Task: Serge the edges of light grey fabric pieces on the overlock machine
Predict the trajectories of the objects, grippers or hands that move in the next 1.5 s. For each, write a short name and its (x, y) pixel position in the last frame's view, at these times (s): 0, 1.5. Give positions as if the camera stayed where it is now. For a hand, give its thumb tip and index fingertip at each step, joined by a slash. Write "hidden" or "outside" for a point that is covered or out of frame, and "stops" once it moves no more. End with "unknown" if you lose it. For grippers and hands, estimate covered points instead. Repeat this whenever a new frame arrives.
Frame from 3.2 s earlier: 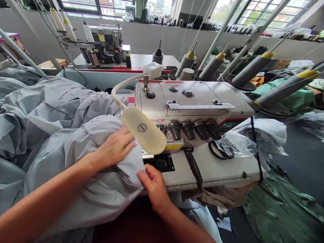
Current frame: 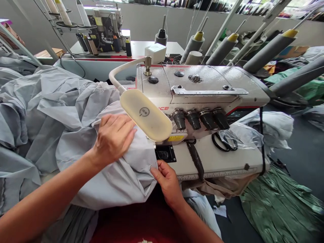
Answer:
light grey fabric garment: (119, 172) (123, 161)
left hand: (131, 135)/(136, 128) (101, 164)/(108, 151)

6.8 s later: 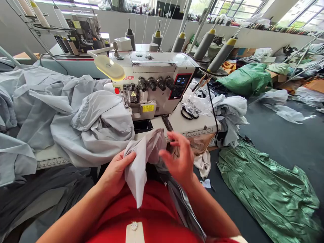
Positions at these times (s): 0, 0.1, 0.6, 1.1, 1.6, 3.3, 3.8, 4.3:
light grey fabric garment: (109, 135) (111, 135) (109, 130) (106, 129) (104, 134) (58, 126) (102, 127) (106, 125)
left hand: (139, 154)/(141, 156) (141, 152)/(144, 153) (139, 141)/(142, 138) (99, 156)/(100, 150) (100, 172)/(110, 168) unknown
right hand: (157, 154)/(166, 137) (150, 171)/(153, 154) (141, 116)/(145, 124) (143, 156)/(144, 160) (144, 145)/(146, 155) (28, 163)/(71, 165) (128, 147)/(132, 146) (124, 119)/(126, 123)

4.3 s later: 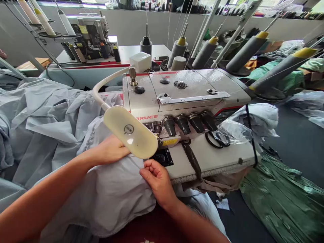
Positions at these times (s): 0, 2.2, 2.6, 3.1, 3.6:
left hand: (140, 149)/(135, 153) (134, 135)/(133, 139) (135, 136)/(129, 143) (136, 144)/(130, 148) (130, 149)/(127, 149)
right hand: (140, 170)/(142, 172) (143, 164)/(140, 171) (141, 167)/(143, 163) (144, 166)/(136, 157) (145, 166)/(137, 149)

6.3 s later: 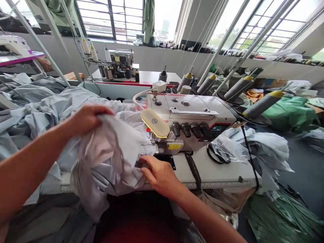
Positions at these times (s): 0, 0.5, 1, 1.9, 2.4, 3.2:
light grey fabric garment: (111, 155) (101, 169) (118, 150) (139, 166) (146, 168) (140, 167)
right hand: (144, 169)/(139, 163) outside/(128, 238) (116, 213)/(117, 208) (153, 163)/(151, 169) (157, 160)/(154, 165) (149, 161)/(146, 150)

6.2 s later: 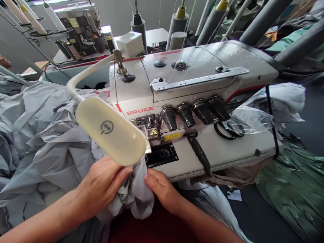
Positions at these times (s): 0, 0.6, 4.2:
light grey fabric garment: (132, 189) (128, 182) (91, 163)
left hand: (129, 166)/(136, 157) (131, 172)/(138, 172) (10, 48)/(36, 52)
right hand: (142, 175)/(138, 184) (143, 166)/(143, 169) (141, 185)/(138, 180)

